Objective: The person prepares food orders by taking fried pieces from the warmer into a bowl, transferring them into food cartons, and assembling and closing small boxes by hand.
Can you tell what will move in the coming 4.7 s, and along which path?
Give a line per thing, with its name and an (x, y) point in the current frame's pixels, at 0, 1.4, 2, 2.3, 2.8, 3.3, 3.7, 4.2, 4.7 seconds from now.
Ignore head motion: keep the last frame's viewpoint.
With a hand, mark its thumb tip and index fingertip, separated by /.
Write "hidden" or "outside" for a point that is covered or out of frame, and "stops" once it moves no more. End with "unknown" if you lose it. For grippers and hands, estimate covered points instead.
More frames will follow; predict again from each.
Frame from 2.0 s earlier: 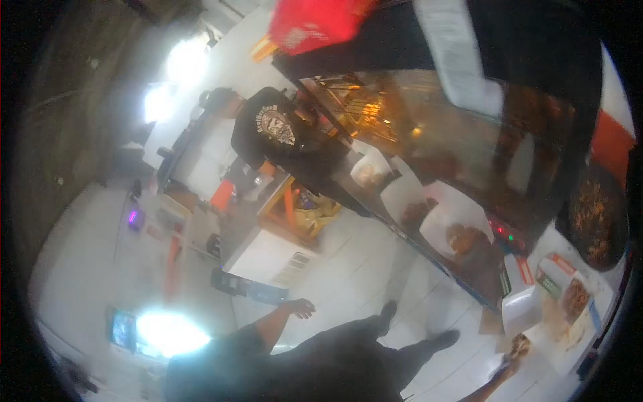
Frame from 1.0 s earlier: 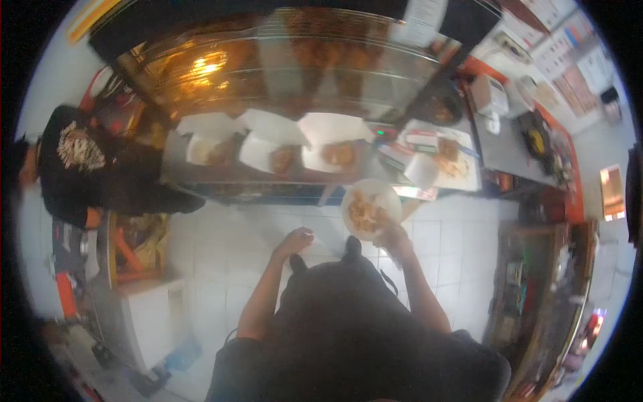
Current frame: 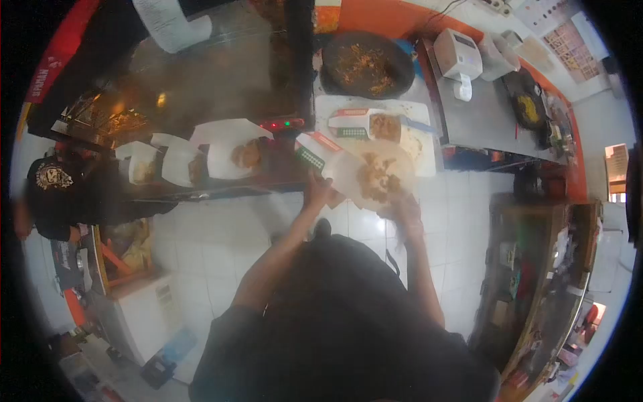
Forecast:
translucent plastic bowl: (380, 175) (391, 136) (385, 149) (339, 168) (359, 189) hidden hidden hidden hidden
small printed food carton: (330, 161) (333, 147) (323, 151) (333, 150) stops
left hand: (330, 179)/(316, 170) (340, 170)/(338, 165) (320, 161)/(325, 164) (293, 184)/(303, 181) (259, 281)/(257, 279) (245, 294)/(236, 287) (243, 283)/(240, 279) (262, 241)/(252, 224) (207, 218)/(203, 212)
right hand: (393, 198)/(396, 188) (382, 166)/(409, 152) (401, 175)/(394, 171) (366, 175)/(361, 177) (373, 195)/(370, 197) (375, 161)/(374, 159) (356, 192)/(355, 193) (260, 220)/(262, 212) (209, 214)/(214, 211)

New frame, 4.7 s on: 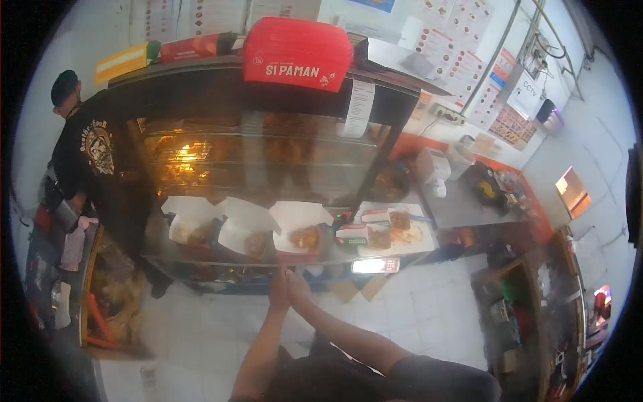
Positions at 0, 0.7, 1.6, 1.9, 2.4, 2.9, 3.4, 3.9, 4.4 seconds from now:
small printed food carton: (366, 236) (366, 236) (366, 236) (366, 236) (366, 236) (366, 236) (366, 236) (364, 237) (414, 238)
small printed food carton: (388, 218) (388, 218) (388, 218) (388, 218) (388, 218) (388, 218) (388, 218) (393, 216) (408, 221)
sliding glass warmer door: (306, 159) (306, 159) (298, 173) (286, 172) (215, 179) (213, 173) (213, 173) hidden hidden
left hand: (291, 275)/(287, 270) (327, 262)/(321, 249) (353, 152)/(319, 162) (332, 149)/(300, 160) (228, 162)/(213, 165) (215, 174)/(204, 176) (364, 268)/(362, 264) (358, 247)/(353, 246) (409, 245)/(403, 242)
right hand: (287, 275)/(286, 275) (343, 271)/(346, 264) (372, 179)/(368, 176) (398, 203)/(396, 202) (424, 205)/(422, 203) (395, 177)/(393, 174) (419, 231)/(418, 233) (405, 225)/(407, 226) (424, 227)/(424, 228)

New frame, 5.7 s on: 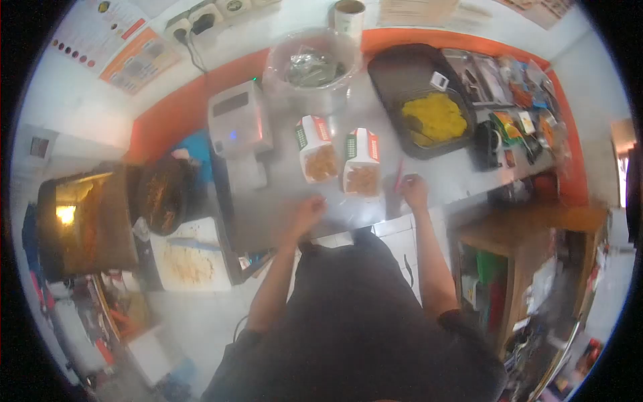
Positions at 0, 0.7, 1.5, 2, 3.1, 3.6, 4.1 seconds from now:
small printed food carton: (362, 165) (381, 167) (379, 183) (375, 180) (376, 178) (378, 177) (369, 170)
left hand: (324, 206)/(323, 200) (378, 162)/(359, 161) (373, 193)/(360, 193) (371, 192)/(352, 193) (389, 192)/(377, 173) (391, 195)/(384, 172) (387, 182)/(371, 164)
right hand: (405, 179)/(407, 179) (389, 163)/(396, 155) (396, 186)/(388, 166) (393, 187)/(395, 178) (405, 174)/(404, 167) (503, 157)/(497, 162) (495, 176)/(493, 178)

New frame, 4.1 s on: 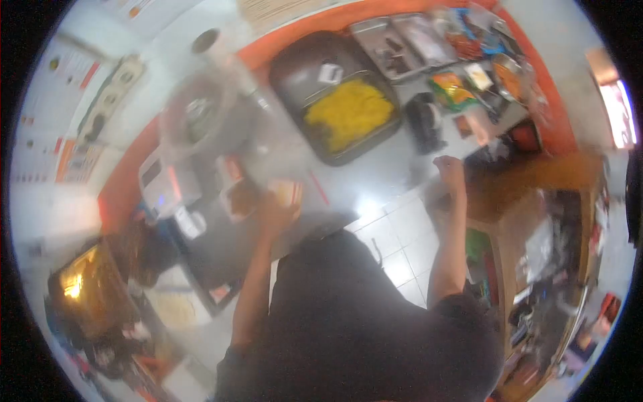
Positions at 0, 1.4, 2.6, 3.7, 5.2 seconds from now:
small printed food carton: (237, 189) (227, 176) (250, 223) (248, 216) (260, 205)
small printed food carton: (285, 195) (273, 172) stops
left hand: (296, 209)/(275, 196) (232, 186)/(224, 178) (228, 238)/(233, 238) (248, 238)/(244, 229) (286, 215)/(258, 211)
right hand: (435, 162)/(435, 164) (285, 175)/(286, 163) (248, 223)/(238, 205) (249, 219)/(246, 214) (455, 139)/(450, 150)

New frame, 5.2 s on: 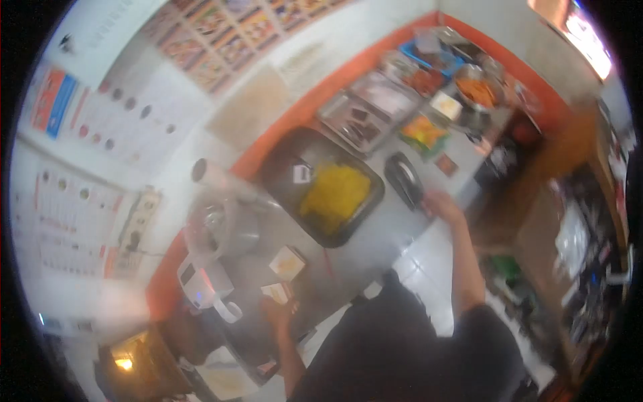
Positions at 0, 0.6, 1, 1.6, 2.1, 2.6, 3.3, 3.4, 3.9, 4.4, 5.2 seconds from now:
small printed food carton: (277, 293) (298, 264) (309, 280) (291, 271) (294, 249) (273, 245) stops
small printed food carton: (287, 263) (287, 263) (287, 263) (287, 263) (298, 257) (280, 250) (288, 237) (288, 237) (288, 237) hidden hidden
long paper receipt: hidden hidden hidden hidden hidden hidden outside outside outside outside (186, 386)
left hand: (294, 300)/(272, 300) (296, 276)/(287, 260) (310, 304)/(288, 282) (294, 289)/(268, 276) (284, 268)/(270, 265) (257, 321)/(258, 315) (367, 380)/(365, 378) (357, 391)/(358, 388) outside outside/(310, 401) outside/(367, 401)
right hand: (427, 192)/(427, 203) (345, 254)/(345, 250) (306, 291)/(323, 277) (313, 272)/(305, 262) (281, 265)/(287, 257) (267, 262)/(274, 256) (250, 381)/(251, 378) outside outside outside (191, 390)/(176, 386)

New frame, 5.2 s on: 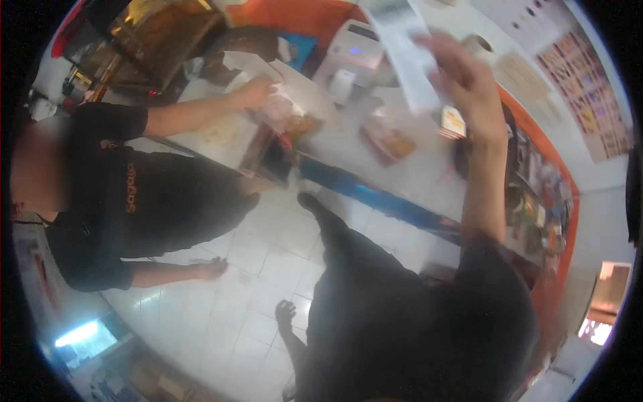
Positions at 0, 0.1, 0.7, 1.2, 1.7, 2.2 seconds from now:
long paper receipt: (407, 55) (472, 139) (418, 194) (436, 180) (444, 168) (432, 157)
white takeaway box with chicken: (392, 131) (392, 131) (392, 131) (430, 139) (443, 113) (443, 113)
white takeaway box with chicken: (291, 109) (291, 109) (291, 109) (405, 118) (396, 95) (396, 95)
white takeaway box with chicken: (251, 78) (251, 78) (251, 78) (251, 78) (251, 78) (386, 59)
left hand: (287, 306)/(284, 301) (286, 301)/(283, 296) (359, 202)/(353, 192) (375, 144)/(356, 130) (367, 130)/(362, 117) (367, 119)/(369, 104)
right hand: (433, 73)/(422, 36) (480, 164)/(479, 139) (415, 166)/(411, 172) (444, 159)/(439, 164) (449, 156)/(451, 154) (425, 144)/(429, 140)

